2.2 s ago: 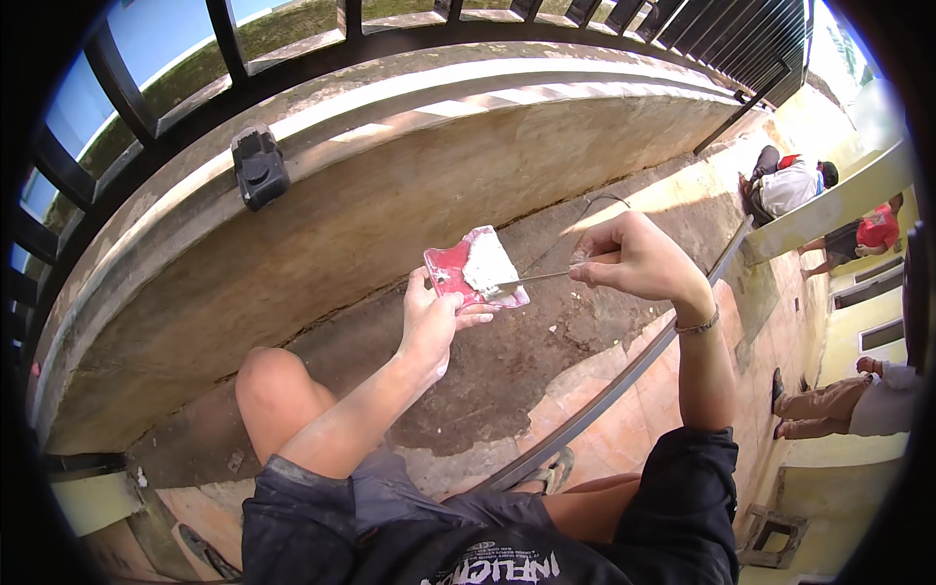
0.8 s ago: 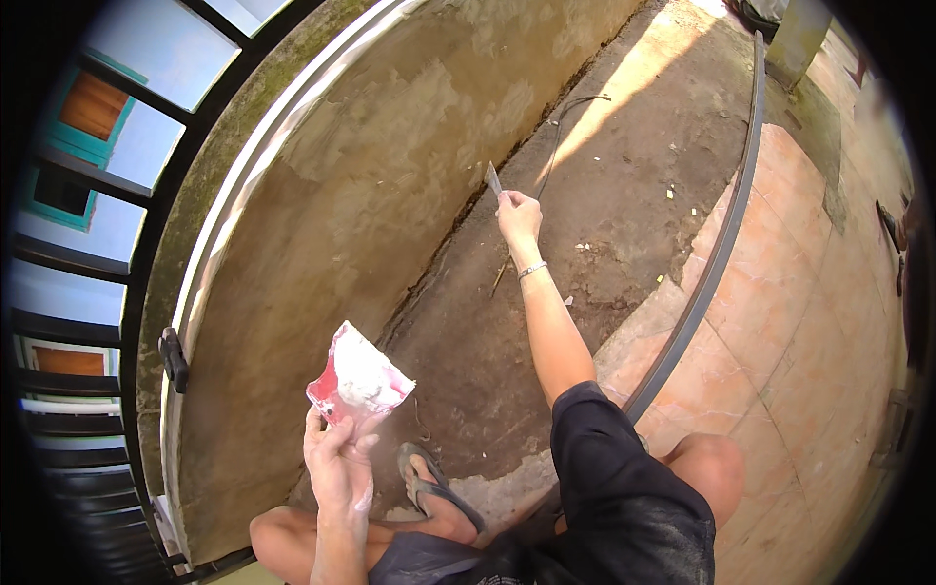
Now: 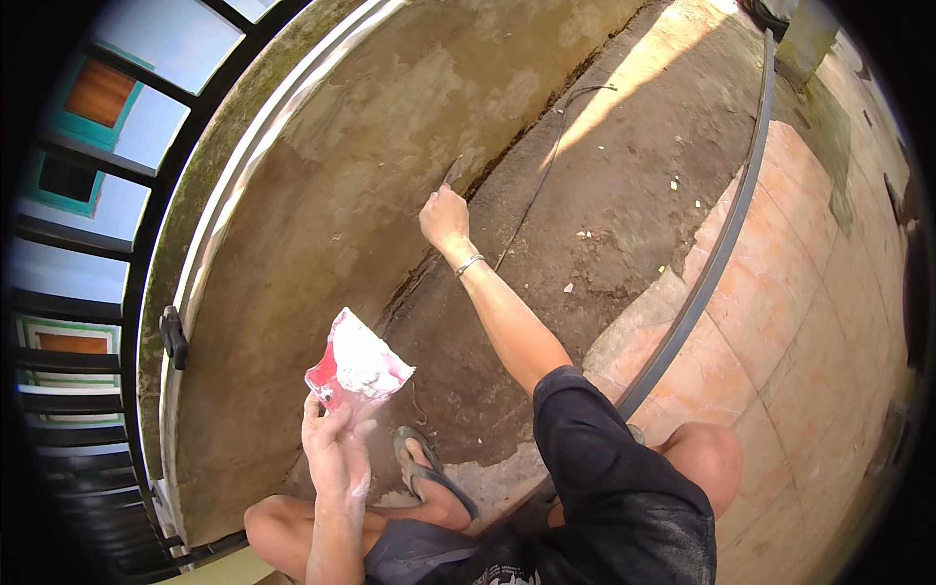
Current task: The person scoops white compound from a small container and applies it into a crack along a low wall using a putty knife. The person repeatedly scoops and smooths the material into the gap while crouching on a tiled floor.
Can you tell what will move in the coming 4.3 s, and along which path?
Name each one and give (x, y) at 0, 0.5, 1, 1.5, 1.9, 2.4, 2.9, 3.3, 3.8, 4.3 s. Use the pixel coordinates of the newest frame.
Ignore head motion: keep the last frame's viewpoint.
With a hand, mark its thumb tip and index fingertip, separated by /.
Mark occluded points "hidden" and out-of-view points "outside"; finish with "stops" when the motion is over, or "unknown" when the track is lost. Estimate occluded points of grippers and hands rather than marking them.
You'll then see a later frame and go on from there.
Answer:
metal putty knife: (450, 175) (458, 183) (456, 157) (446, 151) (441, 169) (437, 172) (446, 178) (471, 170) (456, 182) (431, 194)
right hand: (433, 197)/(439, 199) (468, 194)/(469, 190) (448, 176)/(458, 168) (438, 179)/(442, 167) (442, 195)/(448, 184) (422, 203)/(437, 190) (435, 196)/(442, 188) (462, 192)/(466, 185) (448, 204)/(453, 198) (426, 217)/(436, 206)

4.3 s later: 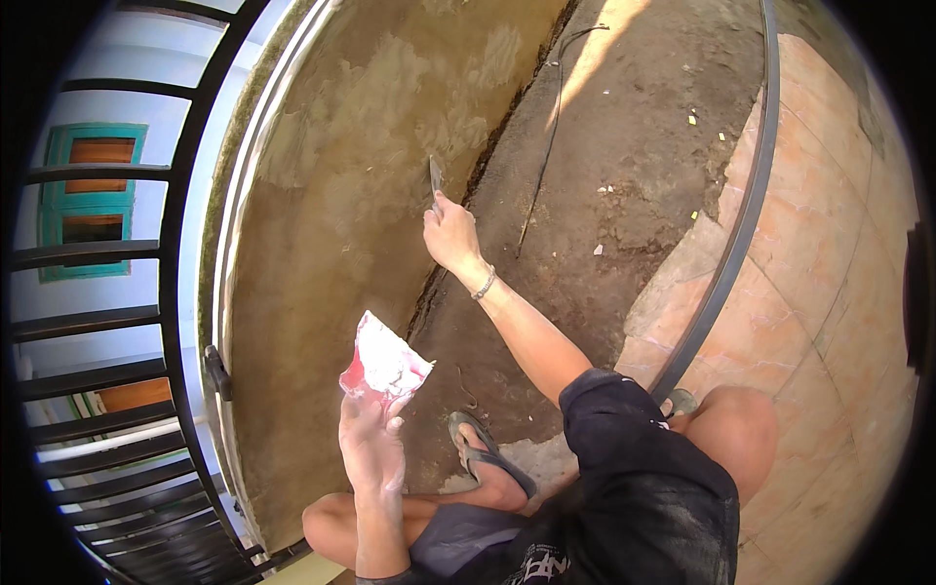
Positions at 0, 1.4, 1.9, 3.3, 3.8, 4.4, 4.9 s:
red plastic container of white compound: (385, 364) (375, 372) (378, 374) (376, 379) (376, 376) (373, 380) (366, 378)
metal putty knife: (436, 180) (485, 145) (468, 180) (450, 180) (464, 145) (418, 147) (423, 158)
left hand: (375, 407)/(365, 374) (366, 416)/(356, 382) (369, 417)/(359, 386) (368, 422)/(357, 390) (374, 417)/(362, 385) (367, 416)/(355, 388) (360, 418)/(350, 386)
right hand: (435, 205)/(444, 190) (485, 167)/(489, 157) (475, 206)/(479, 195) (454, 199)/(455, 194) (461, 177)/(471, 159) (405, 183)/(421, 156) (431, 183)/(432, 170)

